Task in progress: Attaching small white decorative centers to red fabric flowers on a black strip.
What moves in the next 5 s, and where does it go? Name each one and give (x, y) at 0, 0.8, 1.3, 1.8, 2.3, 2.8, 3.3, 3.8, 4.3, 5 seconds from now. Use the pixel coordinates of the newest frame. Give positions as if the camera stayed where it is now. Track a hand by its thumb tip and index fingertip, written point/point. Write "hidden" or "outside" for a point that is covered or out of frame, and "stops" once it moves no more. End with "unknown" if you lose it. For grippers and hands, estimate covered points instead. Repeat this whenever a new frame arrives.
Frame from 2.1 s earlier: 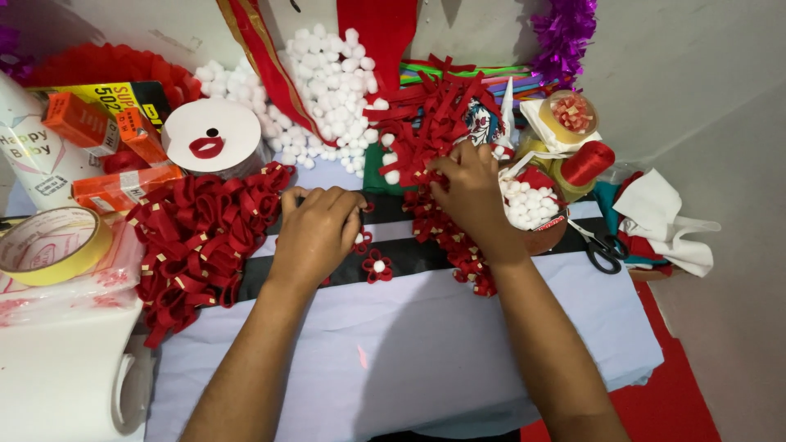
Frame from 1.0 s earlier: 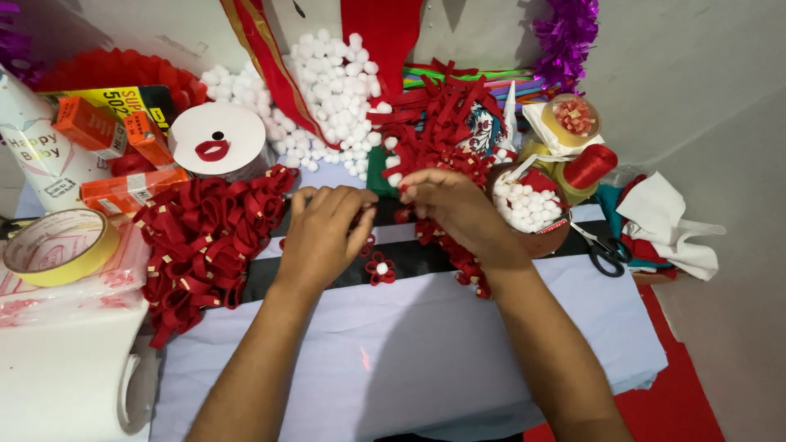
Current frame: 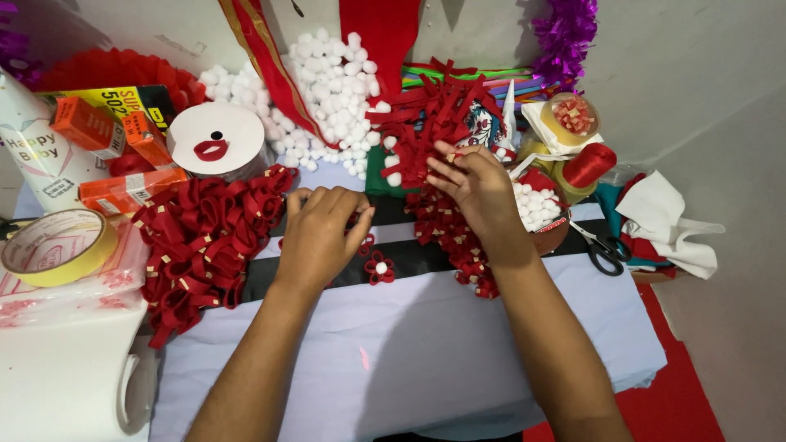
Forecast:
small red fabric loop: (450, 157) (379, 198) (378, 204) (374, 204) (372, 206) (367, 206) hidden hidden hidden hidden
left hand: (367, 213)/(364, 211) (374, 208)/(373, 201) (375, 209)/(374, 205) (369, 203)/(372, 197) (364, 202)/(373, 192) (341, 202)/(351, 194) (333, 214)/(344, 219) (333, 214)/(348, 217) (332, 209)/(342, 206) (327, 222)/(345, 208)
right hand: (455, 160)/(458, 158) (384, 207)/(381, 194) (381, 210)/(378, 199) (383, 209)/(378, 200) (379, 208)/(376, 197) (379, 211)/(376, 208) (369, 225)/(374, 224) (370, 216)/(377, 221) (376, 212)/(376, 214) (379, 214)/(377, 203)

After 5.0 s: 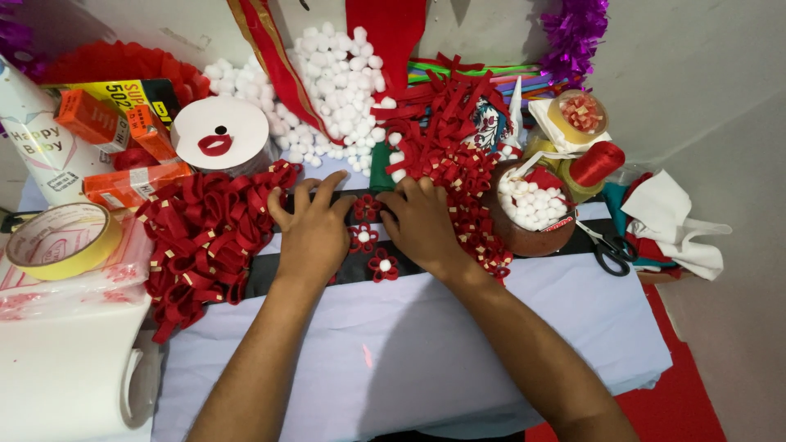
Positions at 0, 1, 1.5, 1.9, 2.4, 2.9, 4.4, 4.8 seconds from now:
right hand: (383, 211)/(381, 200) (383, 210)/(386, 206) (383, 212)/(385, 207) (390, 212)/(378, 195) (385, 212)/(385, 201) (377, 221)/(382, 211) (375, 223)/(380, 225) (401, 191)/(395, 191)

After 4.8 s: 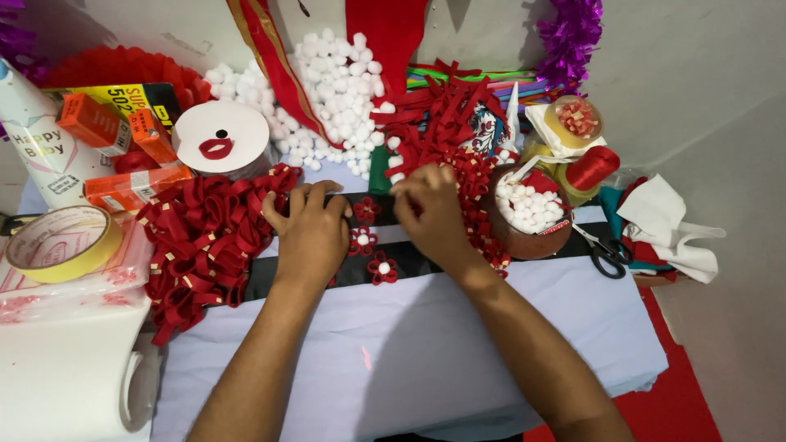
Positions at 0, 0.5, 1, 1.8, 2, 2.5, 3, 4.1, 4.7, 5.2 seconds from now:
small white pom-pom: hidden hidden hidden (487, 147) (418, 182) (379, 197) (363, 207) stops
left hand: (336, 217)/(344, 211) (343, 206)/(351, 194) (358, 216)/(374, 220) (373, 218)/(380, 211) (380, 222)/(386, 191) (373, 211)/(371, 195) (336, 202)/(344, 198) (346, 218)/(356, 212) (345, 214)/(360, 203) (345, 215)/(360, 202)
right hand: (400, 194)/(394, 194) (552, 140)/(545, 143) (525, 181)/(520, 177) (484, 157)/(484, 140) (421, 186)/(413, 173) (383, 198)/(376, 194) (370, 211)/(365, 203) (386, 205)/(381, 204) (383, 212)/(378, 212) (385, 196)/(394, 212)

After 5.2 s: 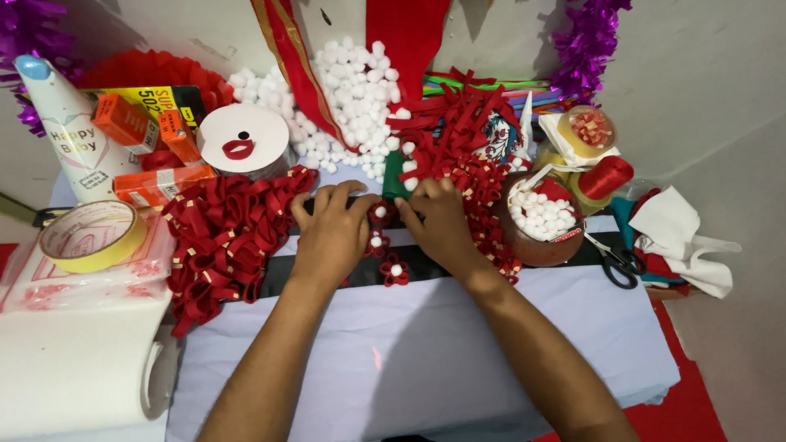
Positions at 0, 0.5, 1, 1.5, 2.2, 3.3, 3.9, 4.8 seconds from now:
left hand: (360, 217)/(374, 204) (356, 216)/(369, 203) (352, 214)/(367, 202) (318, 191)/(337, 180) (360, 216)/(369, 210) (359, 258)/(355, 243) (340, 224)/(343, 212) (366, 233)/(371, 228)
right hand: (399, 199)/(407, 216) (389, 213)/(404, 229) (401, 199)/(409, 214) (443, 173)/(438, 173) (394, 222)/(393, 218) (379, 247)/(381, 242) (394, 212)/(392, 210) (446, 183)/(447, 183)

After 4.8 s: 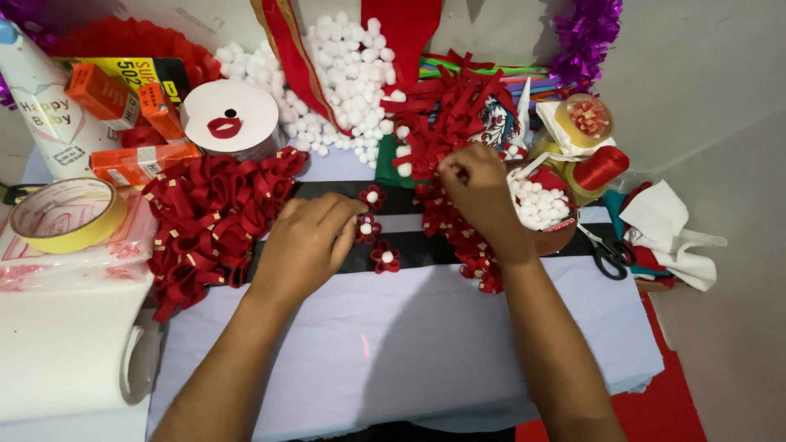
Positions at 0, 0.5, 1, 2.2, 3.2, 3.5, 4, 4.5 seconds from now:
small red fabric loop: hidden hidden hidden (430, 170) (457, 152) (411, 187) (374, 227) (345, 288)
left hand: (357, 218)/(361, 213) (336, 225)/(338, 233) (335, 222)/(340, 230) (345, 213)/(350, 207) (343, 211)/(350, 205) (357, 216)/(354, 205) (374, 235)/(375, 216) (325, 199)/(321, 187)
right hand: (440, 168)/(441, 168) (471, 167)/(468, 176) (419, 207)/(430, 211) (449, 159)/(447, 162) (466, 153)/(461, 160) (416, 179)/(409, 184) (382, 222)/(375, 225) (347, 295)/(350, 287)

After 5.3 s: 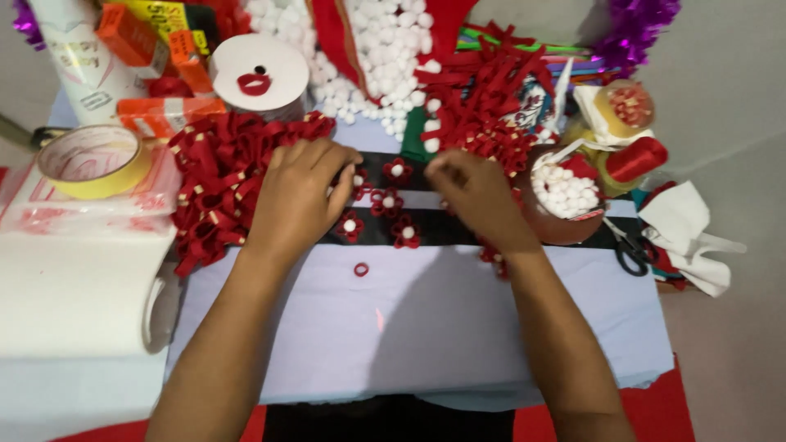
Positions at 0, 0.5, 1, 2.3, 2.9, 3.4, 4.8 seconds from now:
small red fabric loop: hidden hidden hidden hidden (450, 157) (408, 191) (400, 181)
left hand: (354, 171)/(352, 162) (368, 180)/(362, 172) (366, 179)/(369, 172) (359, 171)/(366, 166) (377, 182)/(379, 177) (405, 201)/(401, 180) (397, 189)/(394, 183)
right hand: (427, 175)/(426, 174) (455, 184)/(455, 183) (491, 151)/(489, 171) (467, 173)/(470, 168) (456, 154)/(449, 144) (413, 188)/(405, 188) (402, 190)/(398, 182)

